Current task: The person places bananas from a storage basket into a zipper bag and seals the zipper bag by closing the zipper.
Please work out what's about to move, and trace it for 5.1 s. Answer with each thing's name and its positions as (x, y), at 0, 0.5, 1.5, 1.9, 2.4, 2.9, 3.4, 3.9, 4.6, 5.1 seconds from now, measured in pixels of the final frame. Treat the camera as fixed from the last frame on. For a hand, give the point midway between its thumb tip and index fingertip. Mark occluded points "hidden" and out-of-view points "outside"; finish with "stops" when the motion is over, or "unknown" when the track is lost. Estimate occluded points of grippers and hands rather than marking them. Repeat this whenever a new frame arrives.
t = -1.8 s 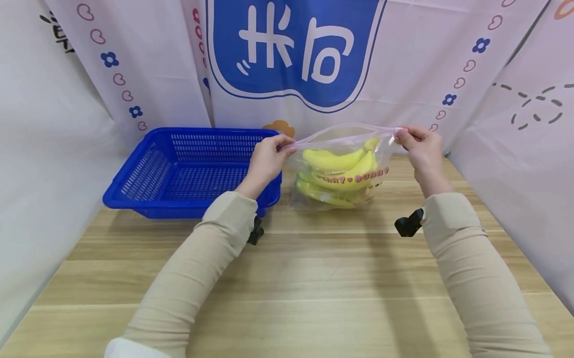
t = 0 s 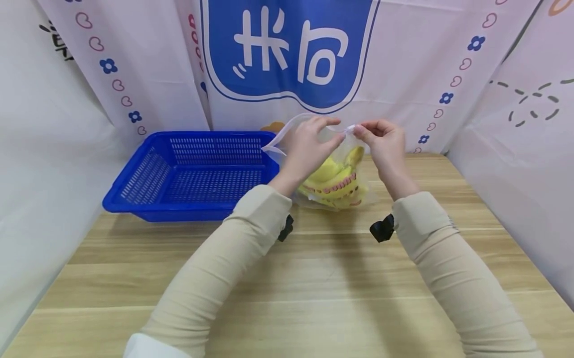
left hand: (334, 127) (339, 131) (334, 135) (335, 138) (327, 144) (325, 141) (325, 144) (313, 145) (317, 146) (316, 149)
right hand: (347, 125) (342, 128) (335, 129) (338, 129) (355, 124) (343, 122) (336, 139) (354, 134) (341, 136) (332, 142)

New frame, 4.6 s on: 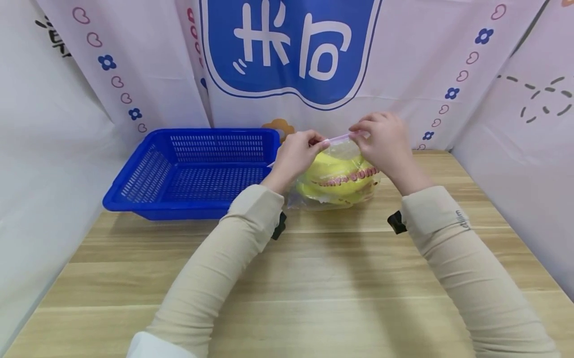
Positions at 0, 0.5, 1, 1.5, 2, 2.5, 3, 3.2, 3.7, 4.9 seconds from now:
clear zipper bag of bananas: (336, 172) (334, 173) (334, 173) (335, 173) (337, 173) (341, 173) (343, 173) (343, 173) (343, 178) (345, 186)
left hand: (320, 143) (318, 147) (316, 148) (310, 149) (303, 149) (292, 148) (284, 148) (284, 149) (286, 160) (312, 166)
right hand: (344, 133) (335, 140) (336, 140) (338, 140) (342, 140) (350, 140) (354, 139) (353, 141) (368, 146) (359, 177)

